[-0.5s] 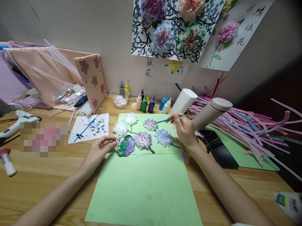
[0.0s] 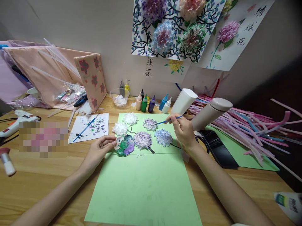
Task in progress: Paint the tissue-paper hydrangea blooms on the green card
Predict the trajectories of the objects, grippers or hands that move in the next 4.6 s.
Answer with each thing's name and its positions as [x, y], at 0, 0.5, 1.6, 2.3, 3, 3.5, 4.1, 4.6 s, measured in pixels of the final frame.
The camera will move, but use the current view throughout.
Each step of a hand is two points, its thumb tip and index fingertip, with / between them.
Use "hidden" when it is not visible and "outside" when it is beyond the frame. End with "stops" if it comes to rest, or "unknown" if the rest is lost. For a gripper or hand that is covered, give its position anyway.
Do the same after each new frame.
thin blue paintbrush: [168, 121] [168, 120] [152, 143] [154, 138] [168, 121] [169, 121] [167, 125] [167, 125]
right hand: [172, 117]/[164, 121] [171, 117]/[164, 121] [158, 143]/[150, 145] [160, 135]/[152, 138] [171, 117]/[165, 122] [173, 117]/[166, 122] [167, 124]/[163, 126] [166, 125]/[162, 128]

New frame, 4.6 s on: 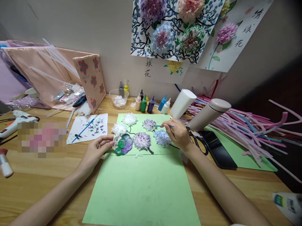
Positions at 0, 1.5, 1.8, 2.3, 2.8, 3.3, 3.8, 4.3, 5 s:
thin blue paintbrush: [166, 126] [162, 131] [162, 124] [160, 125] [161, 123] [146, 145] [158, 131] stops
right hand: [165, 126]/[161, 128] [166, 128]/[157, 132] [165, 123]/[159, 125] [163, 123]/[157, 126] [164, 121]/[158, 125] [151, 145]/[144, 148] [163, 131]/[154, 133] [159, 130]/[153, 130] [158, 131]/[153, 131]

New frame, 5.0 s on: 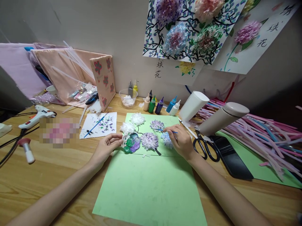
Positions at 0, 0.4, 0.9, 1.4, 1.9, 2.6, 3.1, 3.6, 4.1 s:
thin blue paintbrush: [167, 131] [169, 133] [155, 145] [174, 130] [169, 132] [169, 131] [169, 131] [169, 131] [154, 147]
right hand: [168, 132]/[163, 132] [174, 134]/[166, 134] [160, 145]/[153, 147] [178, 128]/[170, 131] [170, 132]/[165, 132] [170, 131]/[164, 132] [169, 131]/[164, 132] [171, 132]/[165, 132] [159, 148]/[152, 150]

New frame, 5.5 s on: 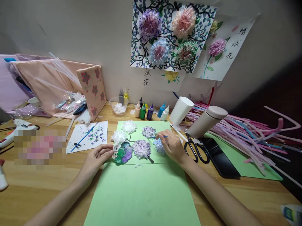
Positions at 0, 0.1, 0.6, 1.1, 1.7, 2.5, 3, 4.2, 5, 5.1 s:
thin blue paintbrush: [160, 137] [162, 137] [161, 138] [144, 154] [141, 157] [163, 134] [163, 132] [165, 129] stops
right hand: [161, 136]/[157, 139] [162, 135]/[157, 139] [162, 136]/[157, 140] [150, 156]/[142, 157] [147, 161]/[138, 160] [166, 133]/[161, 135] [166, 132]/[161, 134] [168, 128]/[162, 130] stops

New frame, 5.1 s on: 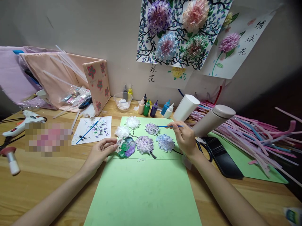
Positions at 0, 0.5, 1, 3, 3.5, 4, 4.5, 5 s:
thin blue paintbrush: [170, 126] [168, 127] [171, 125] hidden [205, 130] [174, 123] stops

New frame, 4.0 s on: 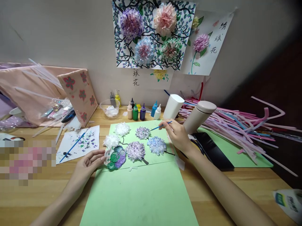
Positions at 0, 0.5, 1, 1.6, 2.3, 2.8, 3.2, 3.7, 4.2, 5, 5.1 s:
thin blue paintbrush: [160, 126] [161, 126] [159, 126] [161, 127] [137, 159] [134, 161] [131, 161] [133, 162] [133, 161] stops
right hand: [163, 123]/[159, 127] [163, 124]/[158, 127] [162, 124]/[157, 127] [164, 123]/[158, 127] [143, 159]/[136, 161] [140, 163]/[132, 162] stops

